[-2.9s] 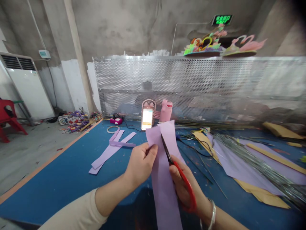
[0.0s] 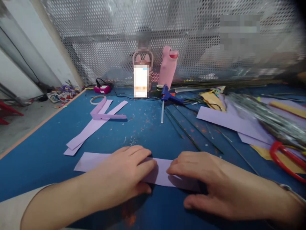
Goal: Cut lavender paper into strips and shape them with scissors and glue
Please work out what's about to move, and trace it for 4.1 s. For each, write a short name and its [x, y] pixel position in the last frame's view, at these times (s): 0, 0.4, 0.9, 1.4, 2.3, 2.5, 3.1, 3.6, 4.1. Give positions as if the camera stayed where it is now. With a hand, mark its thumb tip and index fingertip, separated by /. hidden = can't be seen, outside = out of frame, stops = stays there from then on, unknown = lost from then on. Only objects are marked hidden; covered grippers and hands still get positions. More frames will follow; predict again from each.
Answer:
long lavender paper strip: [143, 169] [143, 182] [145, 175] [146, 175] [145, 171] [146, 171] [146, 170] [140, 168] [138, 168]
left hand: [151, 188]/[151, 172] [145, 190]/[153, 180] [152, 203]/[156, 165] [147, 184]/[150, 174] [143, 168]/[142, 174] [142, 165]/[138, 172] [141, 163]/[139, 166] [158, 206]/[166, 185] outside/[163, 185]
right hand: [187, 202]/[174, 185] [179, 205]/[159, 167] [179, 183]/[161, 146] [175, 182]/[160, 144] [175, 175]/[182, 186] [177, 170]/[182, 183] [175, 168]/[183, 179] [181, 174]/[193, 175] [171, 175]/[181, 177]

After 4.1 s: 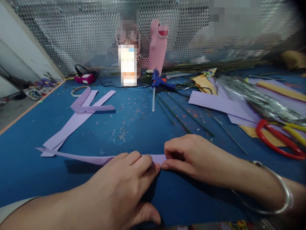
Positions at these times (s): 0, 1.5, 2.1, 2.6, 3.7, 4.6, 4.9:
long lavender paper strip: [129, 160] [117, 125] [117, 91] [118, 102] [114, 115] [104, 126] [112, 124]
left hand: [162, 220]/[156, 173] [156, 223]/[130, 212] [130, 96]/[137, 102] [124, 111]/[128, 121] [80, 87]/[89, 88] [8, 44]/[16, 73] [29, 56]/[40, 79]
right hand: [163, 163]/[174, 164] [160, 145]/[167, 148] [154, 138]/[161, 146] [143, 140]/[154, 157] [139, 147]/[155, 160] [134, 153]/[149, 161] [135, 148]/[144, 154]

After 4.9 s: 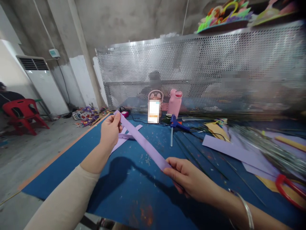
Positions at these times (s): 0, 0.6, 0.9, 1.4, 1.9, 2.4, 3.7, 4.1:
long lavender paper strip: [149, 149] [150, 175] [153, 176] [139, 154] [146, 168] [157, 179] [162, 174] [162, 172]
blue hot glue gun: [177, 124] [177, 124] [177, 124] [177, 124] [177, 124] [177, 124] hidden [213, 178]
left hand: [122, 113]/[120, 120] [130, 116]/[130, 123] [134, 121]/[133, 128] [121, 117]/[121, 124] [132, 126]/[130, 131] [146, 136]/[145, 130] [150, 165]/[160, 169] [159, 184]/[164, 182]
right hand: [161, 169]/[167, 176] [159, 149]/[153, 145] [134, 140]/[135, 148] [139, 168]/[142, 179] [157, 203]/[155, 181] [177, 126]/[178, 123] unknown

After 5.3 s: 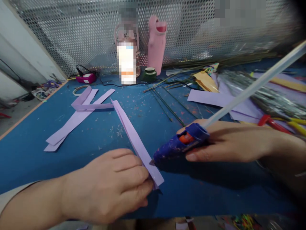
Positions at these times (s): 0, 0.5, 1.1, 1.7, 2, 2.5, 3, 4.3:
long lavender paper strip: [136, 142] [136, 139] [136, 139] [135, 139] [135, 137] [135, 137] [137, 155] [136, 158]
blue hot glue gun: [184, 142] [187, 140] [176, 129] [190, 101] [199, 90] [198, 96] [191, 116] hidden
left hand: [143, 191]/[149, 183] [148, 199]/[154, 190] [141, 187]/[153, 185] [139, 177]/[152, 175] [138, 185]/[152, 176] [149, 213]/[162, 185] [126, 152]/[135, 148] [124, 152]/[139, 146]
right hand: [187, 157]/[179, 159] [185, 157]/[178, 159] [169, 144]/[167, 150] [181, 115]/[180, 127] [187, 103]/[183, 114] [182, 111]/[178, 122] [182, 133]/[186, 142] unknown

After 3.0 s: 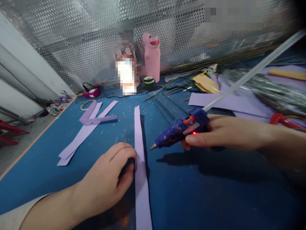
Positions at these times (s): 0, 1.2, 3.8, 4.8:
long lavender paper strip: [141, 166] [140, 169] [126, 172] [126, 174]
blue hot glue gun: [184, 128] hidden hidden [171, 136]
left hand: [131, 163]/[139, 159] [129, 163]/[143, 156] [125, 154]/[134, 154] [129, 156]/[142, 152]

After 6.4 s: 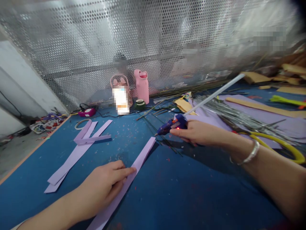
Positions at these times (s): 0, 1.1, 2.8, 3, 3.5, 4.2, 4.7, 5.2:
long lavender paper strip: [129, 179] [126, 179] [133, 176] [135, 173] [137, 169] [136, 170] [134, 189] [127, 203]
blue hot glue gun: [173, 125] [175, 126] hidden [169, 106] [157, 105] [147, 105] [144, 107] [144, 107]
left hand: [122, 176]/[138, 172] [147, 147]/[145, 142] [126, 147]/[132, 146] [124, 169]/[134, 169] [126, 174]/[137, 167] [127, 174]/[137, 168] [126, 173]/[132, 169] [129, 183]/[134, 180]
right hand: [169, 129]/[188, 141] [167, 129]/[179, 143] unknown

